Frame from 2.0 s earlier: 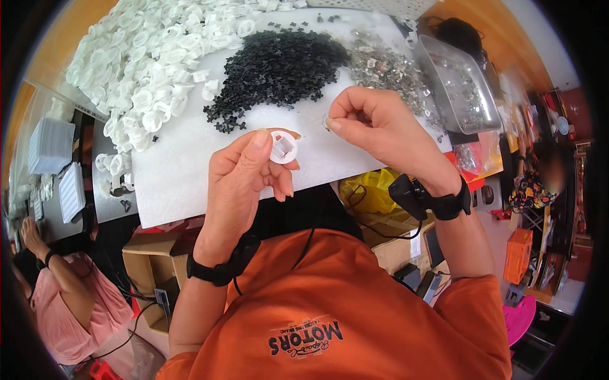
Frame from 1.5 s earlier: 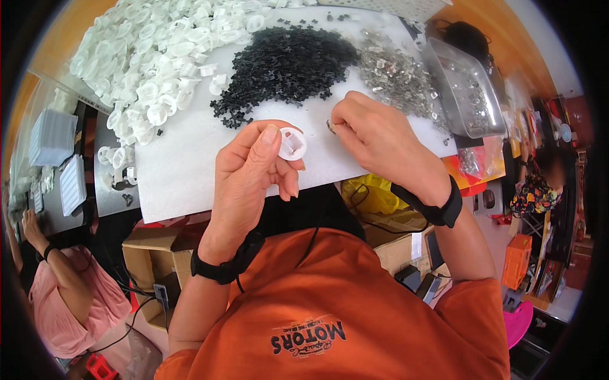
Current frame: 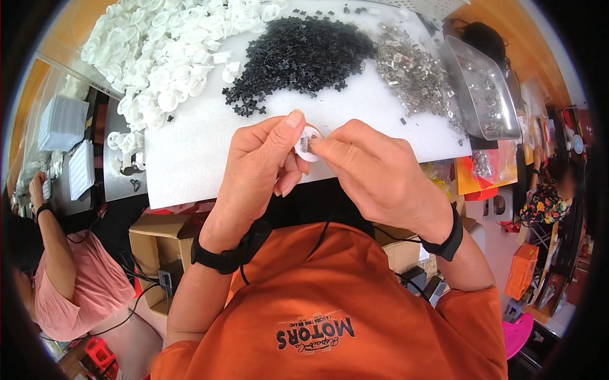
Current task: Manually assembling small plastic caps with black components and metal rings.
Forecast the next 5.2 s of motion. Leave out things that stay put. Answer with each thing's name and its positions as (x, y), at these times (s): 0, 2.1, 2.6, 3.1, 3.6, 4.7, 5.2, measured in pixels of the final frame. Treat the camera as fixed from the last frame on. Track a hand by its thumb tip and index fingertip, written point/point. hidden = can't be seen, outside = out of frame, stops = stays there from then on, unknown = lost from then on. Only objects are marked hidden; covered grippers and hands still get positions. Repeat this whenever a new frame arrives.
white plastic cap: (308, 143) (301, 140) (304, 134) (308, 138) (307, 138) (298, 133) (295, 132)
small metal clip: (306, 143) (300, 142) hidden hidden hidden (299, 134) (296, 134)
small black plastic piece: hidden (338, 85) (338, 85) (338, 85) (340, 91) (293, 117) (283, 122)
left hand: (291, 109)/(314, 141) (287, 122)/(313, 128) (286, 121)/(311, 124) (292, 123)/(315, 131) (292, 123)/(315, 129) (274, 102)/(300, 140) (271, 97)/(295, 143)
right hand: (340, 163)/(325, 145) (310, 146)/(312, 154) (360, 86)/(344, 81) (365, 91)/(350, 85) (358, 96)/(351, 91) (308, 115)/(312, 124) (303, 119)/(305, 117)

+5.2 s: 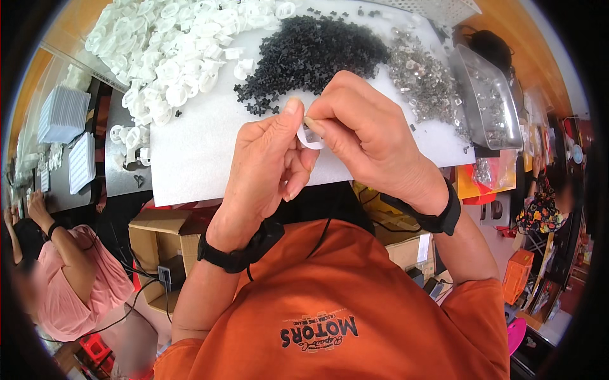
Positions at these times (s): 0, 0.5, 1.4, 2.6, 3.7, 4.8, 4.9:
white plastic cap: (310, 135) (312, 139) (325, 143) (327, 149) (325, 150) hidden hidden
small metal clip: (311, 137) (312, 141) (324, 146) hidden (326, 153) hidden hidden
small black plastic piece: (306, 126) (308, 133) (323, 139) hidden (328, 143) hidden hidden
left hand: (289, 98)/(309, 145) (288, 98)/(311, 148) (313, 123)/(332, 137) (323, 141)/(338, 142) (314, 149)/(332, 142) (337, 145)/(350, 134) (335, 146)/(349, 135)
right hand: (319, 123)/(323, 120) (314, 124)/(319, 122) (329, 135)/(340, 149) (337, 143)/(347, 156) (337, 147)/(348, 157) (359, 53)/(364, 55) (330, 51)/(333, 48)

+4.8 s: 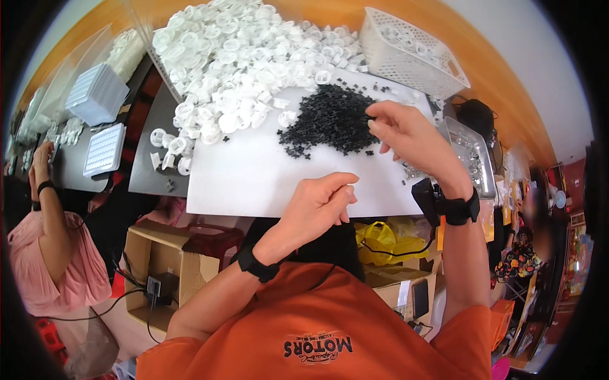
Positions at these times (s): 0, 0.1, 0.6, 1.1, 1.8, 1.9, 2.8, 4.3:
white plastic cap: (287, 119) (287, 119) (284, 114) (307, 97) (338, 174) (339, 175) (345, 175) (346, 176)
left hand: (348, 189)/(357, 183) (347, 190)/(356, 183) (346, 192)/(358, 187) (341, 189)/(352, 178) (338, 173)/(342, 167) (339, 174)/(343, 170) stops
right hand: (375, 124)/(376, 125) (356, 120)/(356, 117) (286, 118)/(300, 110) (307, 95)/(324, 104) (353, 162)/(359, 176) (352, 170)/(358, 180) (417, 158)/(415, 158) (393, 169)/(390, 165)

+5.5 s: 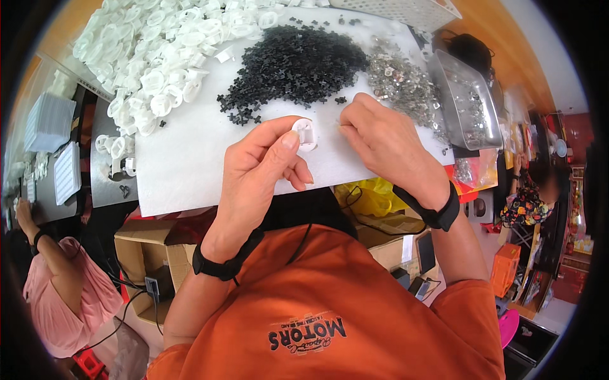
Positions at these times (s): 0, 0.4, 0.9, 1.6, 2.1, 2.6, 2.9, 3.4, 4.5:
left hand: (293, 135)/(306, 126) (284, 130)/(304, 124) (279, 124)/(301, 125) (287, 126)/(307, 129) (288, 127)/(305, 130) (291, 129)/(304, 123) (292, 132)/(304, 122) (291, 134)/(302, 124) (300, 136)/(313, 131)
right hand: (350, 128)/(353, 126) (317, 137)/(326, 134) (320, 145)/(317, 137) (319, 149)/(316, 143) (325, 163)/(313, 153) (312, 143)/(314, 147) (314, 145)/(314, 147) (302, 144)/(301, 150) (358, 108)/(351, 100)

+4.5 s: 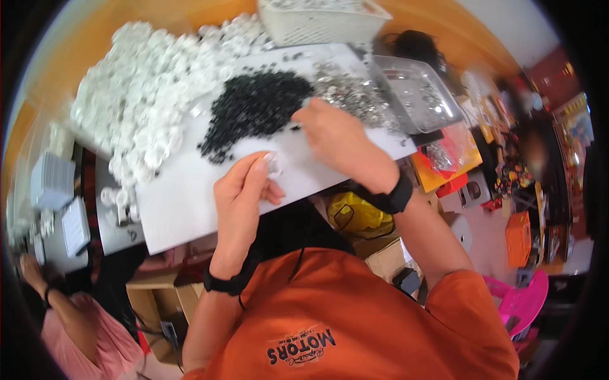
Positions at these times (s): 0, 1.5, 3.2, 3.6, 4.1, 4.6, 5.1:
white plastic cap: (272, 164) (258, 175) (268, 174) (271, 172) stops
left hand: (263, 162)/(275, 156) (247, 168)/(257, 166) (257, 170)/(271, 165) stops
right hand: (310, 128)/(304, 123) (288, 155)/(289, 154) (304, 150)/(305, 151) (308, 124)/(302, 122) (309, 127)/(307, 127) (310, 129)/(313, 129) (307, 134)/(307, 133)

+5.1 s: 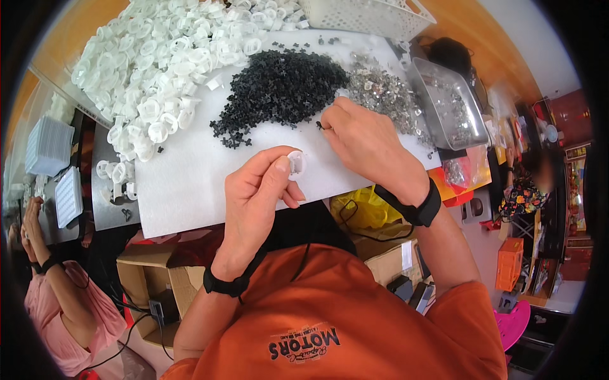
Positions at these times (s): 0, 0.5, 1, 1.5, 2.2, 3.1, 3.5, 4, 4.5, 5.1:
small metal clip: hidden (285, 161) (289, 166) (288, 165) hidden hidden hidden (290, 168) (295, 172) (292, 178)
small black plastic piece: (320, 124) (316, 136) (287, 155) (285, 155) (286, 156) (287, 159) (288, 163) (283, 163) (290, 165) (289, 170)
left hand: (284, 159)/(299, 155) (267, 152)/(295, 150) (265, 141)/(291, 168) (267, 135)/(288, 176) (267, 135)/(288, 177) (272, 140)/(288, 178) (277, 147)/(297, 175) (278, 168)/(303, 159) (281, 172)/(306, 161) (279, 178)/(302, 164)
right hand: (338, 130)/(338, 129) (329, 136)/(327, 137) (302, 151)/(305, 153) (300, 153)/(302, 149) (306, 154)/(308, 150) (309, 164)/(307, 155) (302, 158)/(309, 157) (305, 153)/(313, 152) (300, 163)/(318, 173) (300, 167)/(311, 176)

